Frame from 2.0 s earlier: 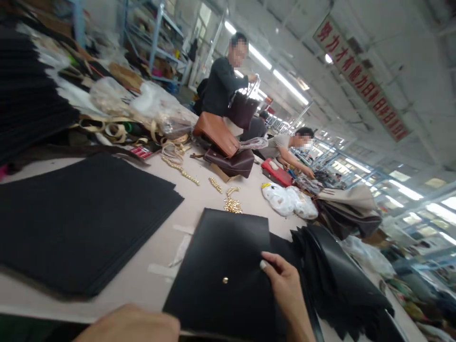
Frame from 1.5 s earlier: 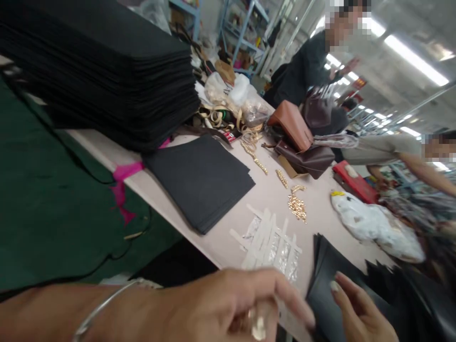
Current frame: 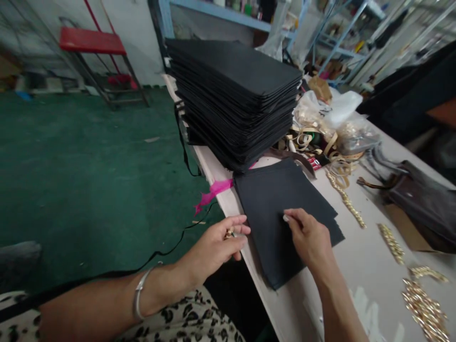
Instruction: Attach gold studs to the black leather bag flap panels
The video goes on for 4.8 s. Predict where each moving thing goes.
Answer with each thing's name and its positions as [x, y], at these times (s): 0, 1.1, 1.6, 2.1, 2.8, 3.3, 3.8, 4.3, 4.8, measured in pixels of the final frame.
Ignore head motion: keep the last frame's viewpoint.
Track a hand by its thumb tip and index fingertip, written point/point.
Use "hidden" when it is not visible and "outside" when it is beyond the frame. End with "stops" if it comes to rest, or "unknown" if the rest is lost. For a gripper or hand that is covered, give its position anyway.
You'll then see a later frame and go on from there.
black leather flap panel: [284, 217] [284, 229] [291, 235] outside [344, 335] [341, 333] [353, 334] [353, 326] [348, 317]
gold stud post: [285, 218] [277, 225] [299, 242] hidden hidden hidden hidden hidden hidden
left hand: [248, 239]/[247, 220] [271, 223]/[255, 231] [289, 252]/[278, 264] outside outside outside outside outside outside
right hand: [290, 216]/[286, 214] [276, 223]/[274, 224] [299, 242]/[303, 242] outside outside outside outside outside outside

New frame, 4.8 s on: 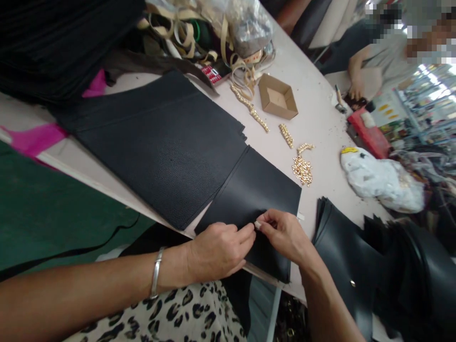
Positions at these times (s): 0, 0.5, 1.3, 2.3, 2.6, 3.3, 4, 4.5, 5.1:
black leather flap panel: [256, 204] [257, 203] [256, 200] [345, 268] stops
handful of gold studs: hidden hidden hidden [245, 250] [247, 258] [225, 242] [225, 238] [225, 236] [201, 218]
gold stud cap: [256, 224] [258, 227] [257, 223] [350, 283] [350, 283] [350, 283] [350, 283] [350, 283] hidden
left hand: [246, 260]/[255, 236] [246, 256]/[255, 237] [246, 253]/[254, 239] [257, 256]/[265, 234] [257, 268]/[270, 219] [231, 255]/[253, 231] [228, 239]/[242, 235] [223, 233]/[234, 235] [211, 218]/[215, 213]
right hand: [261, 224]/[259, 229] [261, 224]/[259, 229] [261, 222]/[261, 224] [390, 283]/[389, 277] [308, 271]/[305, 254] [234, 252]/[229, 244] [239, 240]/[243, 221] [233, 234]/[231, 220] [219, 220]/[209, 210]

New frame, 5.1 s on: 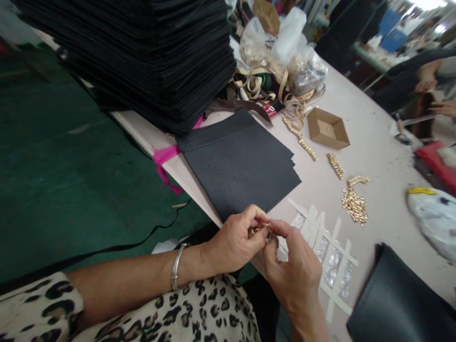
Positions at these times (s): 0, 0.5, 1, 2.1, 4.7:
handful of gold studs: [256, 231] [255, 233] [253, 229] [245, 218] hidden
gold stud post: hidden hidden hidden [258, 228] [254, 183]
left hand: [266, 233]/[269, 229] [264, 238]/[271, 230] [263, 233]/[268, 223] [256, 224]/[260, 214] [180, 196]/[187, 184]
right hand: [275, 237]/[268, 225] [276, 240]/[266, 240] [272, 233]/[263, 233] [265, 224]/[257, 229] [252, 185]/[254, 180]

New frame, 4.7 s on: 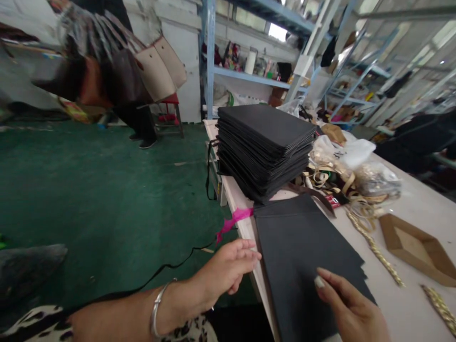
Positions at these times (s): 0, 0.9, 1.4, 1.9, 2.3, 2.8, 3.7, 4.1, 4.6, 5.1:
black leather flap panel: [310, 261] [317, 266] [317, 263] [309, 270] [342, 304] outside outside outside hidden outside
gold stud post: [318, 277] [309, 262] [306, 258] [307, 269] [337, 311] outside outside outside hidden hidden
left hand: [256, 260]/[257, 247] [301, 259]/[285, 262] [296, 258]/[277, 262] unknown
right hand: [318, 281]/[316, 273] [309, 260]/[307, 261] [305, 258]/[304, 261] [308, 269]/[307, 270] [340, 309]/[345, 305] outside outside outside outside unknown

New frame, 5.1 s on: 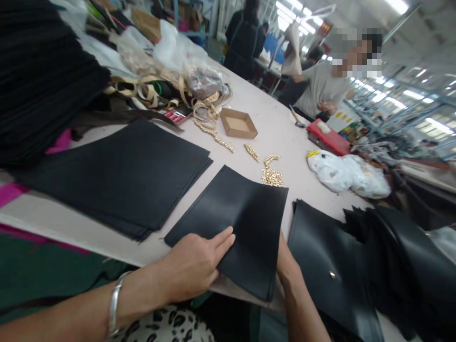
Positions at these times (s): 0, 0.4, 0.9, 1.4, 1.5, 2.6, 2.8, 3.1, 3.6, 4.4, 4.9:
black leather flap panel: [239, 228] [232, 236] [234, 227] [243, 230] [244, 228] [250, 224] [250, 225] [249, 227] [247, 227] [232, 229] [239, 234]
gold stud cap: hidden hidden hidden [276, 206] [257, 229] [254, 245] [254, 244] [254, 246] [250, 242] [239, 243] [239, 243]
left hand: [207, 261]/[233, 239] [202, 263]/[232, 243] [211, 277]/[233, 239] [223, 288]/[230, 245] [223, 288]/[229, 245] [223, 286]/[225, 250] [223, 285]/[225, 251] [221, 286]/[226, 250] [220, 285]/[226, 252] [208, 262]/[222, 263] [235, 288]/[252, 291]

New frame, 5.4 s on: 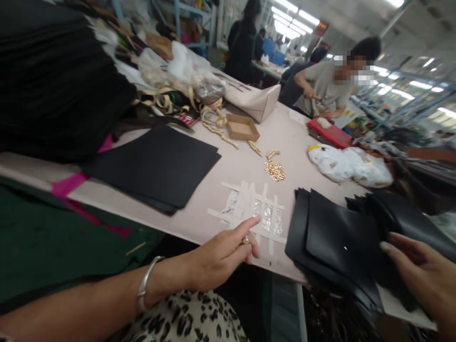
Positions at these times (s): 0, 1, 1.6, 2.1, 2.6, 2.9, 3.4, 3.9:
black leather flap panel: [158, 166] [158, 166] [158, 166] [158, 166] [158, 166] [158, 166] [158, 166] [158, 183]
handful of gold studs: [246, 240] [211, 227] [206, 235] [181, 226] [153, 216] hidden hidden hidden
gold stud post: hidden hidden hidden hidden [181, 194] [175, 162] [165, 175] [163, 182]
left hand: [249, 243]/[263, 219] [209, 229]/[224, 214] [211, 229]/[225, 213] [203, 229]/[222, 214] [159, 201]/[174, 196] [108, 202]/[120, 196] [105, 207]/[113, 204] [130, 182]/[134, 196]
right hand: [378, 241]/[380, 238] [212, 234]/[208, 229] [214, 227]/[208, 224] [213, 224]/[209, 227] [182, 192]/[187, 198] [171, 159]/[179, 160] [162, 172]/[169, 176] [159, 180]/[163, 178]

